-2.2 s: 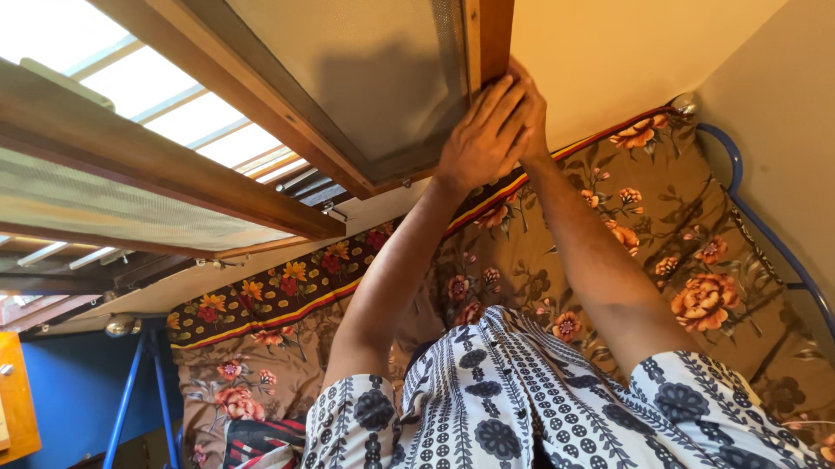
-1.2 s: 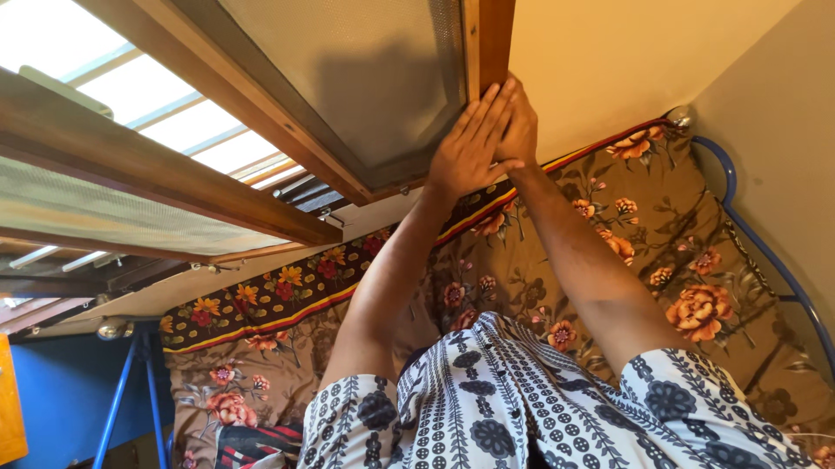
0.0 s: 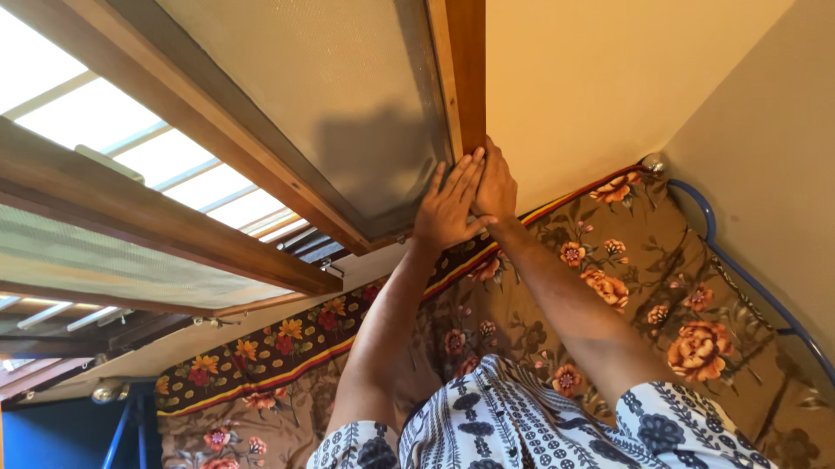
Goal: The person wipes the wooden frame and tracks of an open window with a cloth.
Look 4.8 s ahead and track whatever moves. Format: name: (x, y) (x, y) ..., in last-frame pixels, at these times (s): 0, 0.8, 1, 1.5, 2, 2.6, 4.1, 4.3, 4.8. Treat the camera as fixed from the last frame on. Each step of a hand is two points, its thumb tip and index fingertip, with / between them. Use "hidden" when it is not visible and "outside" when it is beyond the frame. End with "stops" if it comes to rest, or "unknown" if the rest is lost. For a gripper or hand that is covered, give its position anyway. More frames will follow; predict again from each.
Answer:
wooden-framed mesh window shutter: (346, 104) (336, 70) (326, 46) (314, 7) (323, 61) (339, 118) (359, 171) (339, 183) (292, 213)
maroon cloth: hidden hidden hidden hidden hidden hidden (423, 301) (402, 333) (347, 371)
left hand: (499, 215)/(477, 161) (499, 216)/(478, 160) (495, 219)/(476, 163) (496, 219)/(479, 166) (499, 218)/(478, 168) (499, 237)/(472, 189) (426, 349)/(414, 305) (408, 376)/(391, 336) (366, 402)/(328, 370)
right hand: (475, 160)/(488, 136) (473, 162)/(488, 136) (469, 164)/(487, 140) (468, 165)/(485, 143) (470, 167)/(481, 150) (462, 190)/(473, 170) (413, 294)/(429, 283) (394, 327)/(409, 311) (336, 373)/(352, 349)

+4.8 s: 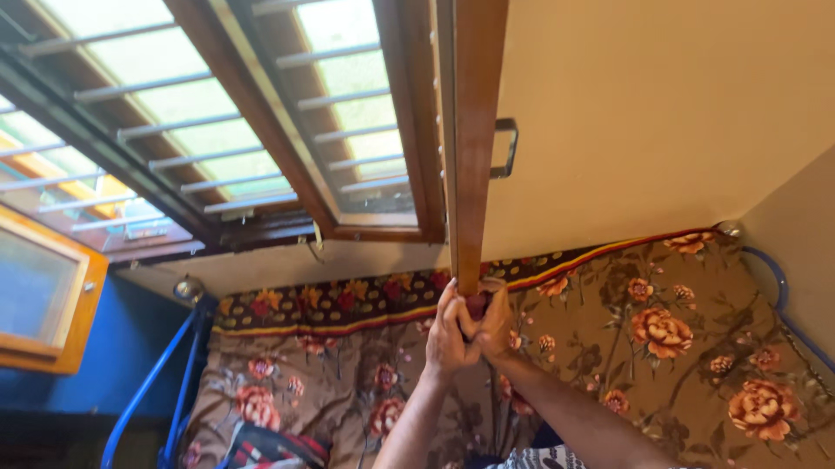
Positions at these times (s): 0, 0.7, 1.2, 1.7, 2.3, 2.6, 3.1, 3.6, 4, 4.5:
wooden-framed mesh window shutter: (470, 137) (460, 169) (448, 203) (426, 200) (462, 205) (463, 205) (470, 204) (475, 202) (474, 196) (480, 196)
maroon cloth: (476, 304) (490, 312) (499, 320) (488, 320) (495, 318) (492, 313) (503, 316) (505, 312) (503, 315) hidden
left hand: (494, 337)/(462, 297) (495, 315)/(470, 298) (501, 325)/(471, 310) (492, 328)/(469, 315) (492, 323)/(470, 307) (492, 317)/(468, 308) (505, 317)/(488, 327) (502, 316)/(486, 316) (500, 319)/(486, 325) (499, 323)/(477, 312)
right hand: (459, 303)/(482, 285) (475, 312)/(499, 292) (482, 326)/(500, 305) (472, 334)/(488, 307) (477, 316)/(496, 294) (472, 316)/(494, 291) (483, 317)/(502, 290) (487, 311)/(507, 285) (490, 313)/(503, 289) (482, 317)/(502, 296)

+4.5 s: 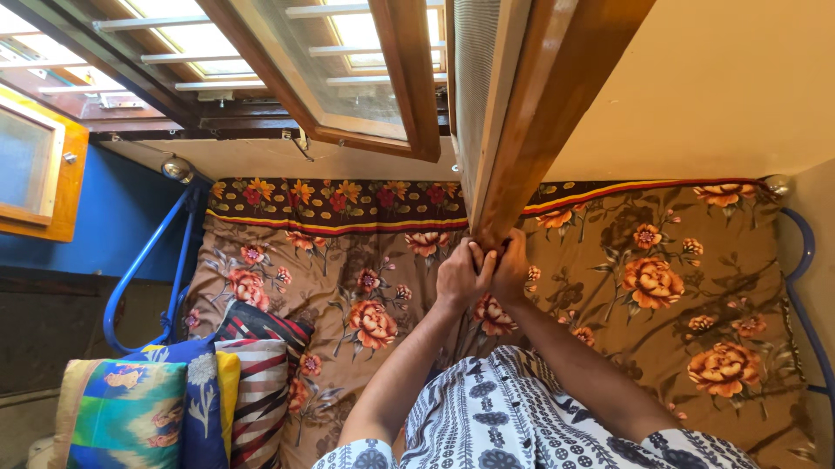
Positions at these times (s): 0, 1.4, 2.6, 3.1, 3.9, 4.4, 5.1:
wooden-framed mesh window shutter: (511, 104) (504, 133) (479, 147) (476, 146) (440, 155) (441, 179) (453, 183)
maroon cloth: hidden hidden hidden hidden (435, 256) (436, 260) (452, 241)
left hand: (491, 253)/(472, 236) (482, 266)/(458, 241) (469, 259)/(447, 238) (467, 253)/(452, 245) (423, 267)/(420, 244) (422, 245)/(430, 237) (450, 271)/(429, 239)
right hand: (474, 244)/(503, 226) (477, 253)/(493, 238) (450, 255)/(481, 230) (442, 263)/(473, 239) (432, 241)/(461, 223) (444, 281)/(457, 257) (449, 244)/(454, 230)

